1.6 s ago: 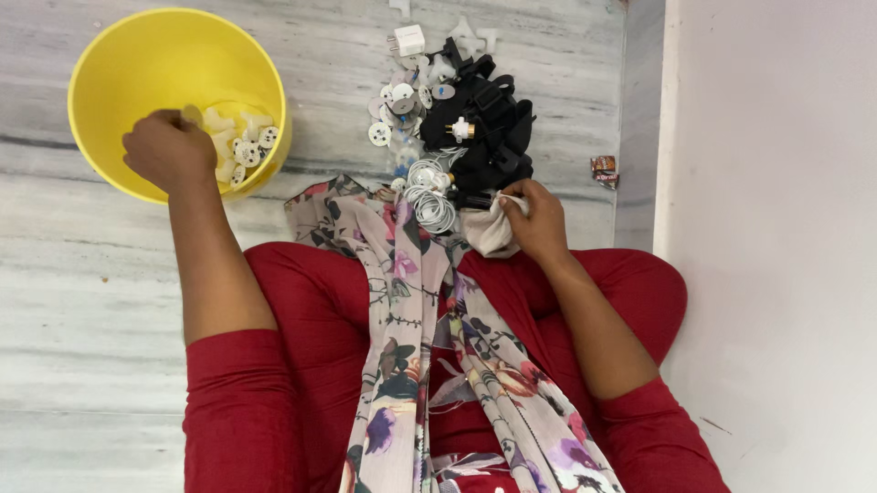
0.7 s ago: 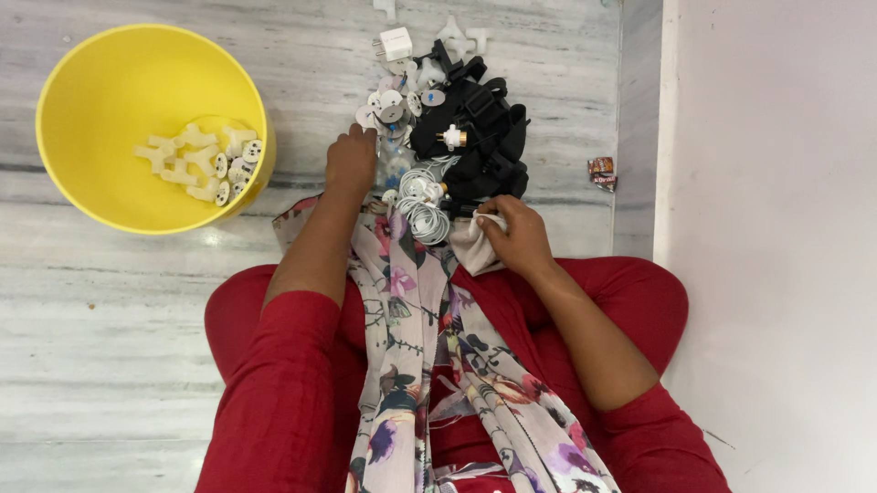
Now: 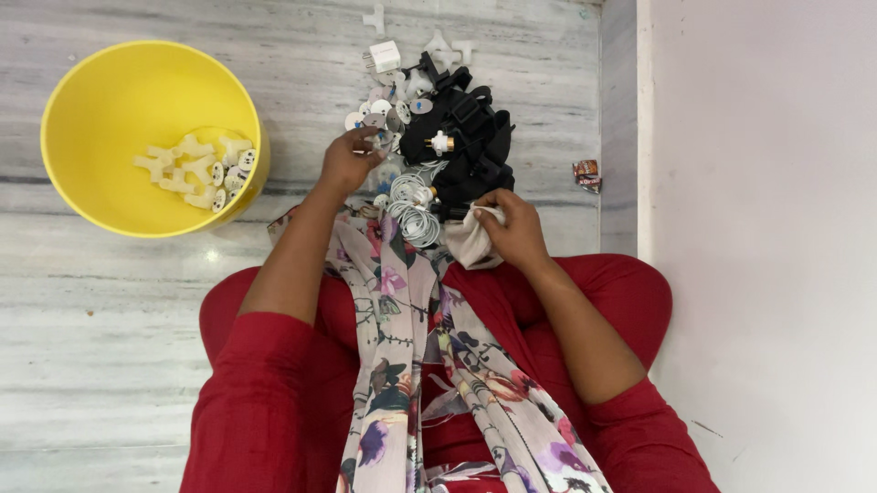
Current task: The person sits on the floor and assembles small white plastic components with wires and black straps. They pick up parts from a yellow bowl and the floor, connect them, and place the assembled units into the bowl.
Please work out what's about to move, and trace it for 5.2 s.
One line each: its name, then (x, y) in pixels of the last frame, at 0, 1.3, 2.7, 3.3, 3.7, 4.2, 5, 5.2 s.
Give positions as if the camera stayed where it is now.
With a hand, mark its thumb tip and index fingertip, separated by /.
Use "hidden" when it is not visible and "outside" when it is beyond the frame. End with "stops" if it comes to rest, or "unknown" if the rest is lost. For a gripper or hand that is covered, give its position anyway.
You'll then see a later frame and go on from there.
beige wiping cloth: (470, 238) (473, 234) (479, 233) (476, 233) (473, 234) (455, 247) stops
white disc with blue piece: (381, 141) (465, 197) (469, 204) (467, 195) (465, 196) (175, 117) (231, 145) (231, 145)
left hand: (387, 152)/(378, 125) (458, 193)/(468, 198) (468, 207)/(462, 204) (464, 203)/(459, 203) (463, 203)/(457, 205) (172, 125)/(163, 106) (407, 195)/(411, 186) (393, 192)/(401, 187)
right hand: (479, 212)/(482, 205) (476, 210)/(479, 204) (482, 201)/(488, 194) (473, 202)/(481, 198) (474, 201)/(481, 197) (461, 242)/(463, 233) stops

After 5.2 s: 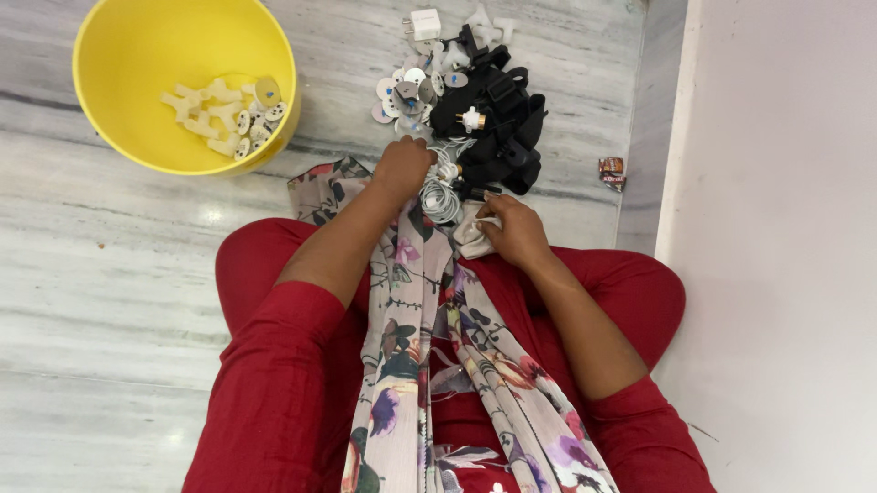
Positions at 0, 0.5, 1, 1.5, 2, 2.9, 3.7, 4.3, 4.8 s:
beige wiping cloth: (473, 233) (476, 233) (480, 233) (497, 211) (501, 215) (496, 221) (492, 217) stops
white disc with blue piece: hidden hidden hidden (473, 171) (487, 190) (483, 197) (484, 182) stops
left hand: (418, 168)/(426, 164) (407, 163)/(413, 150) (390, 133)/(398, 127) (469, 163)/(464, 139) (483, 190)/(484, 184) (478, 188)/(480, 182) (476, 189)/(477, 177) (480, 192)/(477, 185) (479, 191)/(473, 184)
right hand: (481, 225)/(484, 216) (485, 226)/(487, 215) (485, 224)/(490, 215) (509, 189)/(513, 184) (501, 187)/(504, 180) (500, 210)/(494, 192) (497, 201)/(499, 190) (498, 188)/(501, 182) (496, 186)/(500, 179)

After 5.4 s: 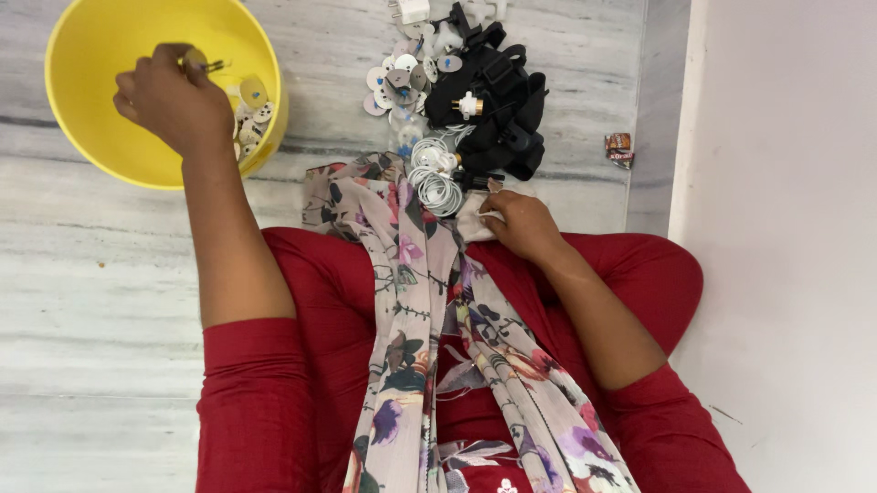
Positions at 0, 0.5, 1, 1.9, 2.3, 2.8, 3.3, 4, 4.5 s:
beige wiping cloth: (476, 216) (473, 216) (502, 203) (502, 203) (502, 203) (510, 229) (531, 205) (524, 180) (520, 174)
coiled white cable: (434, 179) (434, 179) (430, 170) (499, 138) (498, 128) stops
white and gold plug adapter: (447, 160) (447, 160) (444, 155) (555, 122) (608, 141) stops
white plastic disc: hidden hidden hidden (435, 158) (427, 162) (449, 129) (484, 145) (510, 132) (502, 124)
white plastic disc: hidden hidden hidden hidden hidden (429, 136) (474, 155) hidden hidden
left hand: (193, 70)/(191, 55) (356, 102)/(347, 84) (404, 170)/(413, 161) (423, 175)/(437, 143) (420, 176)/(429, 150) (442, 127)/(440, 114) (476, 127)/(486, 118) (489, 122)/(505, 127) (488, 109)/(512, 116)
right hand: (486, 222)/(486, 212) (486, 219)/(485, 209) (434, 190)/(437, 154) (535, 135)/(541, 115) (529, 146)/(561, 105) (505, 197)/(508, 177) (517, 154)/(518, 148) (528, 130)/(520, 134) (536, 130)/(524, 126)

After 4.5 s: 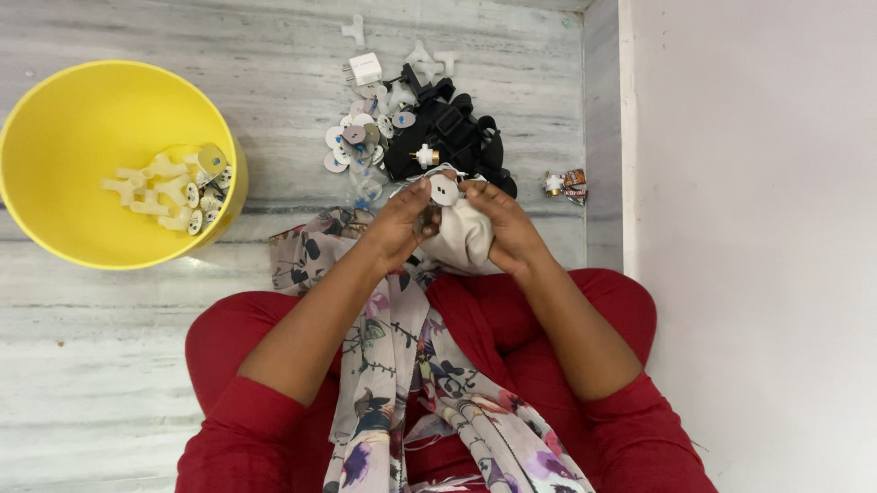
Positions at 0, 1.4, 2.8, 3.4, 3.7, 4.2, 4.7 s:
white plastic disc: (443, 190) (447, 210) (445, 201) (184, 165) hidden hidden hidden
white plastic disc: hidden hidden hidden hidden hidden (416, 221) (436, 205)
left hand: (427, 181)/(452, 181) (444, 206)/(453, 202) (443, 202)/(442, 203) (177, 166)/(170, 166) (215, 133)/(195, 121) (403, 192)/(423, 186) (437, 209)/(443, 186)
right hand: (474, 192)/(464, 190) (458, 199)/(457, 189) (449, 205)/(449, 190) (476, 211)/(474, 193) (474, 210)/(473, 192) (471, 200)/(478, 187) (443, 214)/(452, 190)

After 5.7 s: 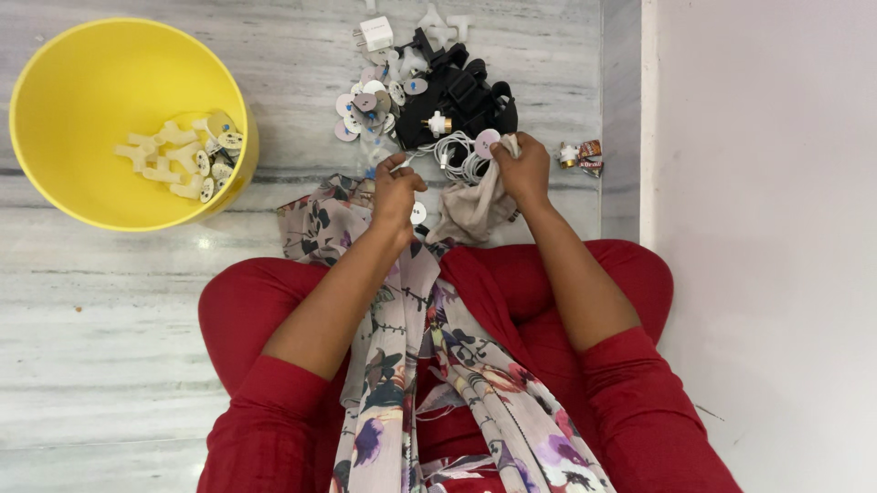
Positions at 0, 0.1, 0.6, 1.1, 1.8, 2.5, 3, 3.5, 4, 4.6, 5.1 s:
beige wiping cloth: (474, 204) (474, 203) (469, 214) (435, 220) (435, 218) (473, 211) (454, 206) (461, 219) stops
white plastic disc: (488, 142) (485, 144) (421, 194) (426, 200) (429, 202) (457, 190) (452, 179) (330, 93) (274, 140) (208, 196) (208, 196)
left hand: (420, 179)/(405, 154) (422, 186)/(413, 160) (383, 142)/(445, 145) (363, 155)/(461, 150) (354, 157)/(460, 144) (446, 173)/(464, 157) (440, 173)/(462, 161) (326, 105)/(327, 87) (210, 156)/(204, 152) (413, 231)/(427, 204) (421, 212)/(420, 204)
right hand: (494, 145)/(502, 142) (492, 146)/(499, 145) (465, 195)/(471, 184) (433, 213)/(424, 196) (432, 218)/(436, 208) (462, 181)/(469, 170) (454, 193)/(448, 180) (485, 200)/(484, 190) (463, 214)/(466, 207) (464, 208)/(469, 201) (461, 204)/(462, 195)

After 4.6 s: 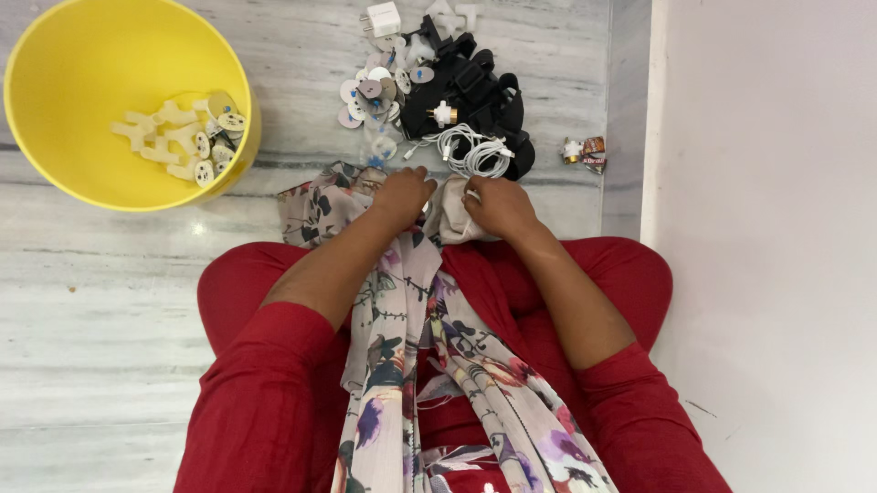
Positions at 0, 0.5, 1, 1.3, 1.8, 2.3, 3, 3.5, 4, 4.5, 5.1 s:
beige wiping cloth: (459, 211) (461, 215) (467, 196) (454, 189) (461, 190) (458, 190) (465, 195) (478, 196) (455, 204) stops
white plastic disc: (425, 204) (419, 205) (442, 162) (446, 171) (453, 169) (449, 166) (453, 172) (460, 176) (439, 166) hidden hidden
left hand: (411, 220)/(427, 192) (420, 201)/(419, 193) (437, 161)/(435, 152) (443, 174)/(442, 161) (448, 172)/(450, 158) (444, 170)/(451, 154) (445, 170)/(455, 164) (446, 169)/(453, 166) (431, 152)/(430, 146) (166, 137)/(169, 130) (381, 143)/(358, 125)
right hand: (464, 198)/(470, 192) (462, 194)/(463, 185) (481, 154)/(485, 137) (460, 170)/(456, 151) (464, 169)/(464, 154) (461, 179)/(461, 165) (470, 177)/(462, 164) (475, 156)/(477, 146) (451, 190)/(467, 186) (468, 199)/(478, 184) (461, 205)/(465, 187)

